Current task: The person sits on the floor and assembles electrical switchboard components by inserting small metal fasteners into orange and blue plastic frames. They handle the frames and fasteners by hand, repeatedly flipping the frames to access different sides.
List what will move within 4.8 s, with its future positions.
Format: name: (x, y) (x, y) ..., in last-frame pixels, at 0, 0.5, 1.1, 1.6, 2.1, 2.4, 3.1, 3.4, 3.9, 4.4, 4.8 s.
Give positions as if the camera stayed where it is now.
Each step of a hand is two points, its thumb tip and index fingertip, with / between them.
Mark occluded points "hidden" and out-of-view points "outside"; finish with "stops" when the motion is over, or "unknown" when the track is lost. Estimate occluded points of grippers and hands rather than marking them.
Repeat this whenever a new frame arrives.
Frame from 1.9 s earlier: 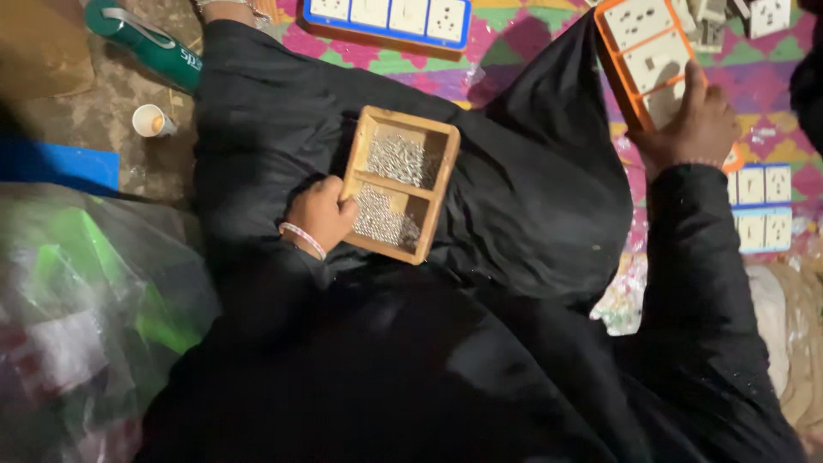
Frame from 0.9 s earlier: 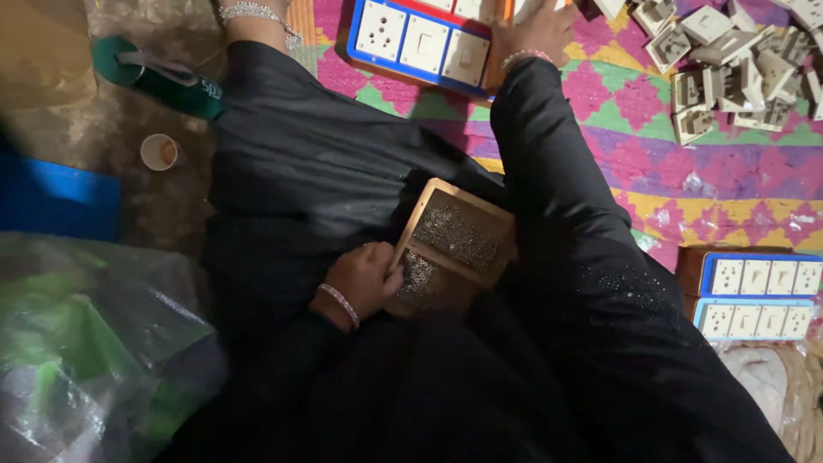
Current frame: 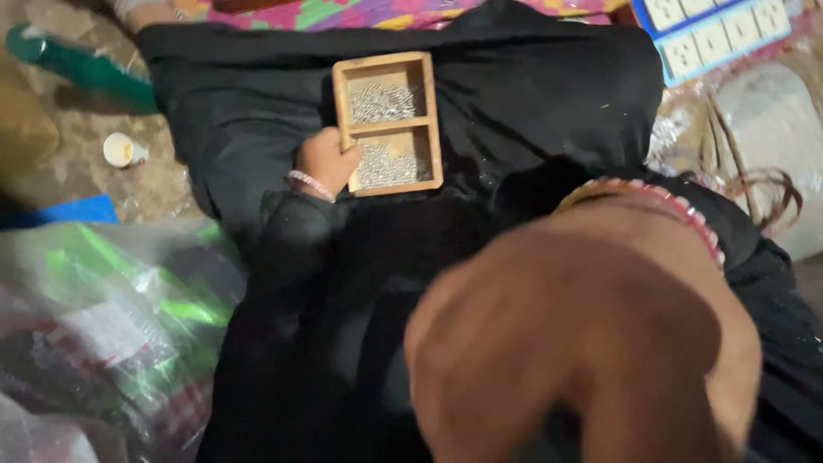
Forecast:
wooden two-compartment fastener tray: (388, 125) (392, 146) (380, 145) (384, 148) (388, 152) (392, 149) (391, 138) (398, 138) (395, 136) (388, 138) (382, 138)
blue switchboard panel: (688, 9) hidden hidden hidden (693, 38) (689, 22) (603, 14) (618, 13) outside (590, 48) (563, 54)
wooden switchboard base box: (624, 15) hidden hidden (624, 39) (611, 48) (598, 35) (515, 44) (522, 47) outside (551, 54) hidden
left hand: (359, 149)/(346, 148) (360, 163)/(350, 162) (352, 163)/(335, 167) (358, 159)/(342, 164) (362, 165)/(346, 165) (365, 162)/(349, 163) (365, 151)/(354, 155) (370, 152)/(362, 155) (366, 154)/(352, 155) (356, 155)/(342, 158) (353, 157)/(341, 158)

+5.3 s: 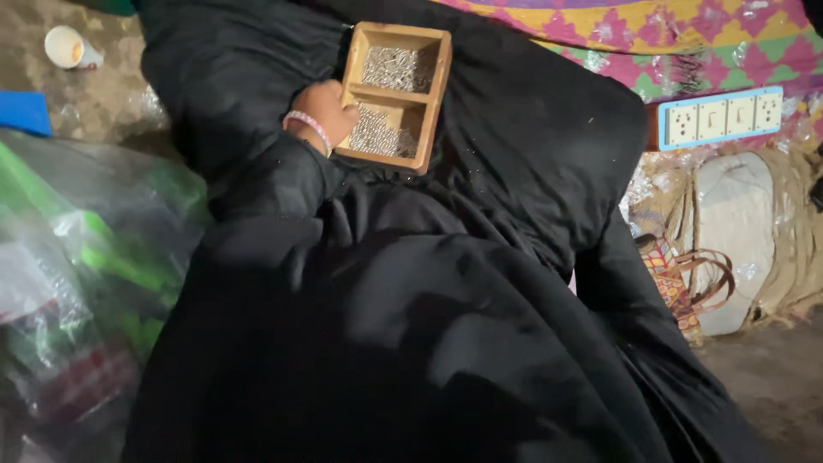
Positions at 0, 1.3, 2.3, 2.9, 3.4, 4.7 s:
wooden two-compartment fastener tray: (392, 96) (376, 89) (395, 102) stops
blue switchboard panel: hidden (772, 32) (396, 62) (395, 57) (469, 44) (479, 62)
left hand: (353, 108)/(339, 103) (347, 113)/(332, 104) outside outside (388, 46)/(386, 41) (406, 143)/(411, 140)
right hand: (571, 141)/(592, 115) (709, 104)/outside (427, 143)/(442, 49) (396, 130)/(408, 39) (471, 57)/(458, 1) (527, 44)/(468, 28)

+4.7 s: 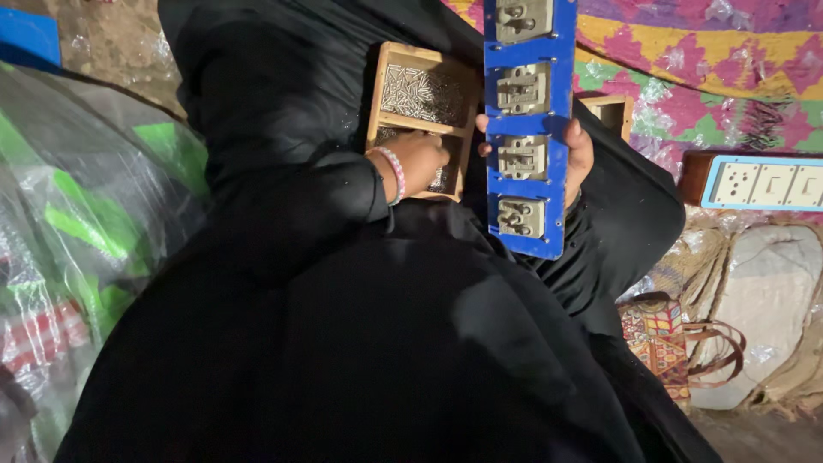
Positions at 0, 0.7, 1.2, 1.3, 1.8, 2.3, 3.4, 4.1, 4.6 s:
blue switchboard panel: (525, 122) (519, 126) (515, 133) stops
left hand: (431, 170)/(437, 166) (468, 86)/(465, 88) (475, 83)/(475, 87) (475, 83)/(476, 87) (480, 87)/(481, 84) (486, 91)/(482, 78) (481, 88)/(475, 74) (421, 162)/(423, 158) (432, 170)/(430, 165)
right hand: (579, 122)/(523, 83) (573, 128)/(511, 93) (566, 134)/(501, 100) (566, 132)/(502, 100) (567, 135)/(498, 103) (573, 134)/(508, 100) (563, 137)/(498, 105) (551, 133)/(504, 95) (542, 134)/(514, 86)

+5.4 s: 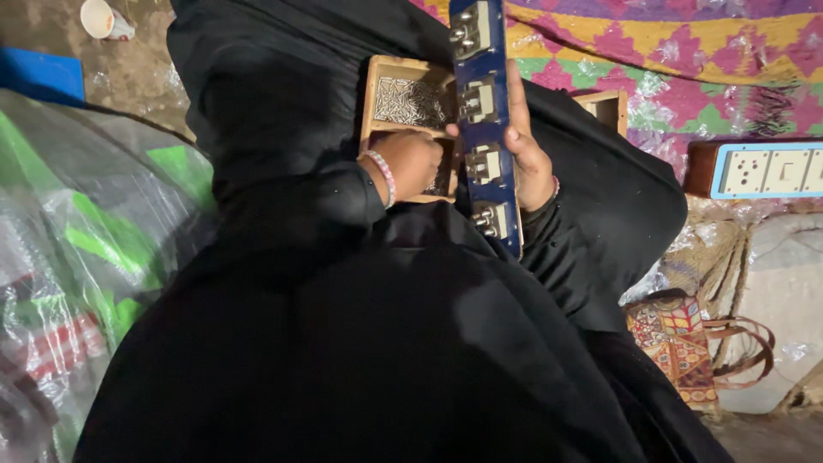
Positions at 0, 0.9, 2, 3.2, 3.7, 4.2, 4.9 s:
left hand: (433, 169)/(428, 167) (490, 76)/(487, 79) (488, 81)/(483, 78) (475, 88)/(489, 82) (474, 91)/(487, 79) (456, 102)/(453, 95) (436, 179)/(438, 176)
right hand: (510, 131)/(509, 62) (514, 133)/(498, 66) (514, 135)/(497, 70) (510, 134)/(496, 70) (507, 135)/(495, 71) (506, 133)/(495, 68) (489, 141)/(483, 73)

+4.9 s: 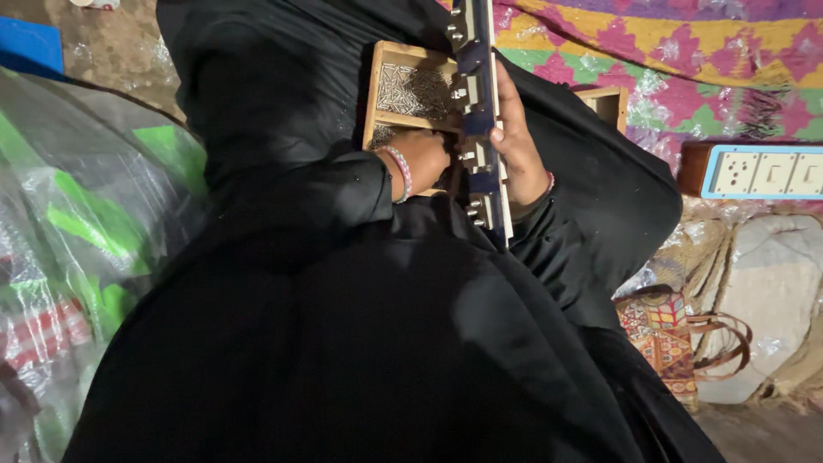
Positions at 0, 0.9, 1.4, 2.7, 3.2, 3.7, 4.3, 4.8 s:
left hand: (434, 168)/(436, 166) (463, 108)/(459, 104) (479, 104)/(476, 102) (482, 110)/(478, 104) (484, 111)/(479, 106) (483, 115)/(486, 107) (469, 118)/(484, 102) (474, 126)/(487, 114)
right hand: (494, 131)/(490, 60) (500, 124)/(498, 105) (503, 123)/(497, 105) stops

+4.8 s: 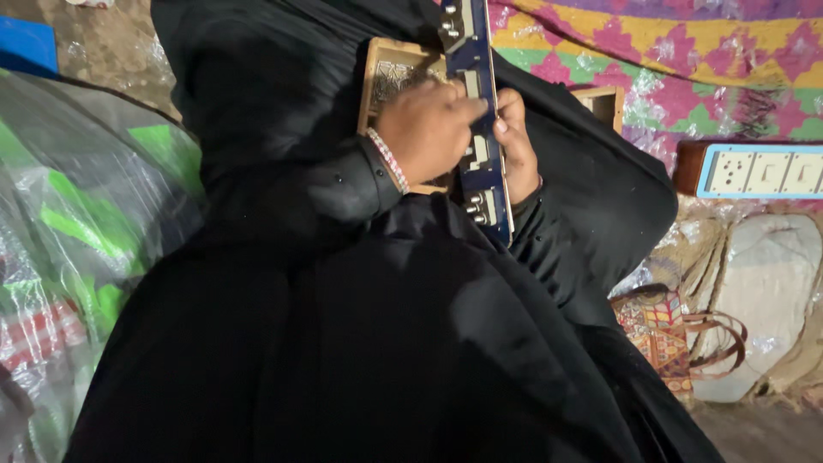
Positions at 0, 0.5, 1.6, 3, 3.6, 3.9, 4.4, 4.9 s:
blue switchboard panel: (481, 121) (477, 121) (464, 117) (450, 122) (478, 122) (466, 128) (461, 136) (469, 135)
left hand: (467, 130)/(480, 117) (404, 160)/(403, 157) (440, 177)/(437, 166) (441, 158)/(444, 146) (417, 176)/(417, 172) (414, 168)/(413, 163) (437, 155)/(442, 144) (445, 153)/(445, 152)
right hand: (499, 122)/(491, 107) (494, 125)/(489, 109) (481, 129)/(480, 106) (438, 163)/(464, 101) (467, 166)/(506, 92) (455, 173)/(487, 106) (446, 181)/(483, 125) (465, 177)/(478, 141)

